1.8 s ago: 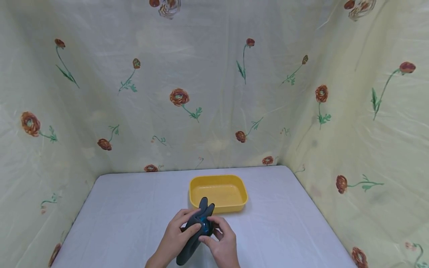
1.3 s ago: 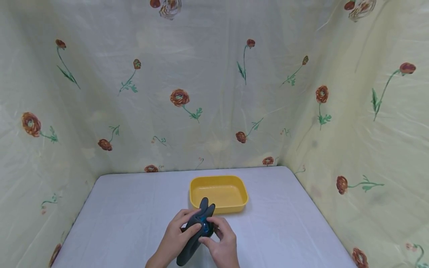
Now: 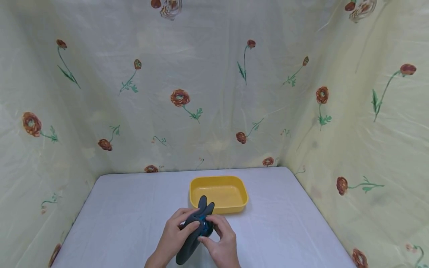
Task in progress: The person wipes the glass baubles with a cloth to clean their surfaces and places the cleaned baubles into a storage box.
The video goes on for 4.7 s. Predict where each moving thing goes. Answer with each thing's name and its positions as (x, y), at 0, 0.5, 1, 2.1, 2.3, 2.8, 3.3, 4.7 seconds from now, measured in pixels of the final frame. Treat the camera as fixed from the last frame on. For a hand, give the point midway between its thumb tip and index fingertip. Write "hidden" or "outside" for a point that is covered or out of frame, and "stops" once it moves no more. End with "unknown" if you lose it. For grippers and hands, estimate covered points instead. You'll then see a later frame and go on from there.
dark gray cloth: (192, 232) (192, 228) (187, 225) (161, 223) (163, 226) (170, 232) (177, 237) (187, 237)
teal glass bauble: (205, 226) (206, 224) (209, 217) (221, 205) (223, 203) (226, 201) stops
left hand: (210, 207) (206, 205) (200, 202) (176, 202) (177, 205) (185, 211) (192, 217) (203, 228)
right hand: (210, 218) (211, 214) (215, 209) (227, 199) (228, 199) (231, 194) stops

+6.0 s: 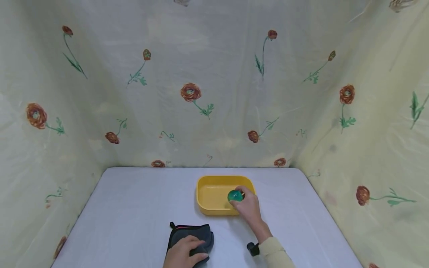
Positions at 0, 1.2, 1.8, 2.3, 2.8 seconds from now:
left hand: (216, 240) (221, 248) (221, 254) stops

